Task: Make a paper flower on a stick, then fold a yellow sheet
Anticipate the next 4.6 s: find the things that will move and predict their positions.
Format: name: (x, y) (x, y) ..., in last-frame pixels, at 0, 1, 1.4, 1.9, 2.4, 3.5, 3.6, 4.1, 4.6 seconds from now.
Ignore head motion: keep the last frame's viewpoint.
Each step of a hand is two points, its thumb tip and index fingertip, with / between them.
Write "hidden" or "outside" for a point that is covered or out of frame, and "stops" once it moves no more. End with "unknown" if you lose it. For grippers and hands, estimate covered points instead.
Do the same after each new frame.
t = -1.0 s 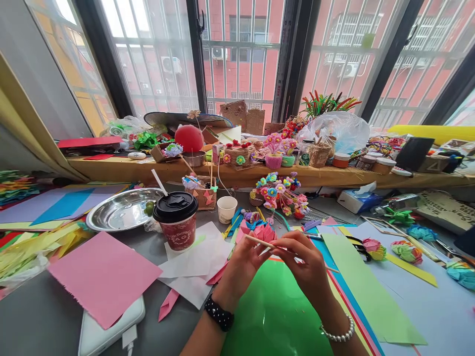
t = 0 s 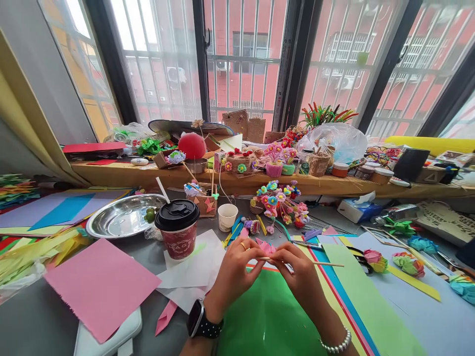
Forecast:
pink and blue paper flower: (263, 250) (266, 259) (267, 261) (269, 261) (270, 259) (266, 253) (267, 254) (261, 247) (258, 248)
thin wooden stick: (298, 261) (307, 275) (307, 275) (313, 275) (312, 273) (310, 276) (310, 275) (297, 261) (288, 266)
left hand: (265, 260)/(269, 259) (268, 261)/(274, 262) (266, 259)/(274, 259) (267, 260)/(273, 262) (266, 259)/(271, 259) (266, 259)/(269, 261) (266, 259)/(270, 261) (237, 230)/(247, 233) (251, 240)/(261, 245)

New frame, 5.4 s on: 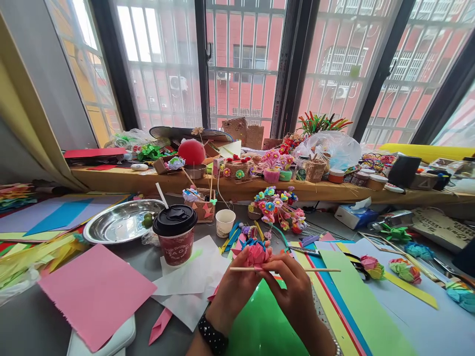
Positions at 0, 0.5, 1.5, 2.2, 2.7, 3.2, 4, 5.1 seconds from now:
pink and blue paper flower: (257, 255) (257, 255) (256, 254) (252, 250) (247, 252) (251, 251) (252, 250) (258, 245)
thin wooden stick: (284, 270) (285, 271) (283, 272) (299, 271) (288, 275) (287, 276) (291, 272) (298, 267)
left hand: (250, 247)/(263, 246) (252, 248)/(265, 248) (252, 250)/(264, 247) (248, 248)/(255, 235) (247, 256)/(247, 232) (253, 257)/(254, 234) (257, 255)/(254, 233) (268, 268)/(243, 225)
right hand: (265, 271)/(262, 271) (264, 272)/(258, 268) (263, 272)/(266, 266) (274, 268)/(277, 260) (265, 271)/(265, 265) (266, 270)/(264, 269) (266, 268)/(271, 269) (279, 260)/(277, 263)

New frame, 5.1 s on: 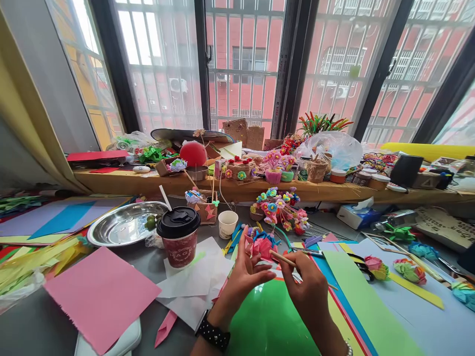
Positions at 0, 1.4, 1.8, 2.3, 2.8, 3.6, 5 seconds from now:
pink and blue paper flower: (262, 247) (265, 257) (268, 260) (270, 261) (267, 263) (267, 263) (265, 269)
thin wooden stick: (303, 269) (295, 275) stops
left hand: (272, 270)/(246, 227) (265, 262)/(269, 251) (266, 262)/(269, 261) (265, 266)/(270, 262) (264, 269)/(268, 268) (264, 269)/(268, 266) (265, 273)/(270, 272)
right hand: (284, 262)/(281, 265) (277, 262)/(275, 269) (278, 265)/(276, 274) (274, 266)/(275, 276) (277, 269)/(275, 278) (274, 266)/(273, 276) (272, 272)/(264, 265)

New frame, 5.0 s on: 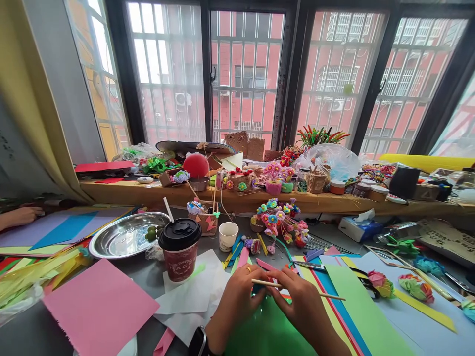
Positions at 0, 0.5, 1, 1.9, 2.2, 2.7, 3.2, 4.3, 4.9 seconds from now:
pink and blue paper flower: (266, 283) (267, 286) (265, 303) (270, 313) (270, 313) (271, 307) (272, 310) (270, 308) (271, 285)
left hand: (266, 288)/(271, 287) (267, 286)/(271, 287) (271, 291)/(270, 292) (269, 292)/(269, 292) (270, 291)/(268, 292) (270, 289)/(269, 288) (271, 289)/(271, 287) (268, 288)/(270, 289) (272, 287)/(266, 265)
right hand: (273, 287)/(265, 279) (274, 281)/(271, 281) (274, 287)/(271, 291) (270, 286)/(271, 292) (270, 286)/(270, 291) (274, 286)/(269, 285) (275, 287)/(273, 285) (275, 288)/(275, 292) (281, 274)/(279, 276)

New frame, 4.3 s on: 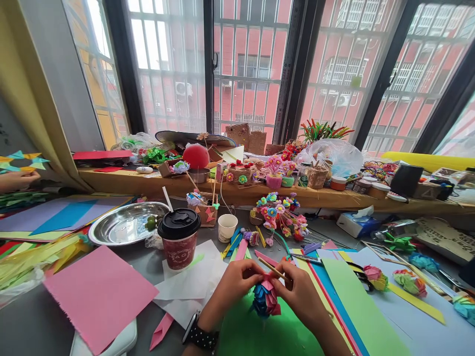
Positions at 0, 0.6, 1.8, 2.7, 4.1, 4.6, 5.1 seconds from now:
pink and blue paper flower: (266, 297) (269, 275) (265, 278) (260, 286) stops
left hand: (265, 278)/(267, 279) (269, 277)/(264, 256) (275, 287)/(271, 265) (262, 276)/(266, 277) (255, 270)/(265, 271) stops
right hand: (272, 278)/(272, 283) (279, 265)/(277, 268) (276, 270)/(273, 271) (271, 281)/(261, 278) (270, 273)/(265, 271) stops

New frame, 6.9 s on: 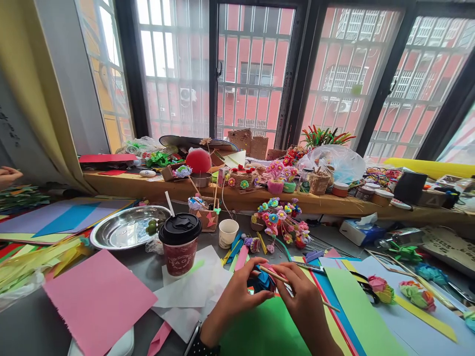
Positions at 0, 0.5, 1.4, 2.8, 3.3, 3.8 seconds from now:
left hand: (271, 296)/(268, 263) (270, 297)/(269, 263) (269, 298)/(268, 259) (274, 295)/(267, 254) (275, 295)/(268, 257) (271, 280)/(260, 254)

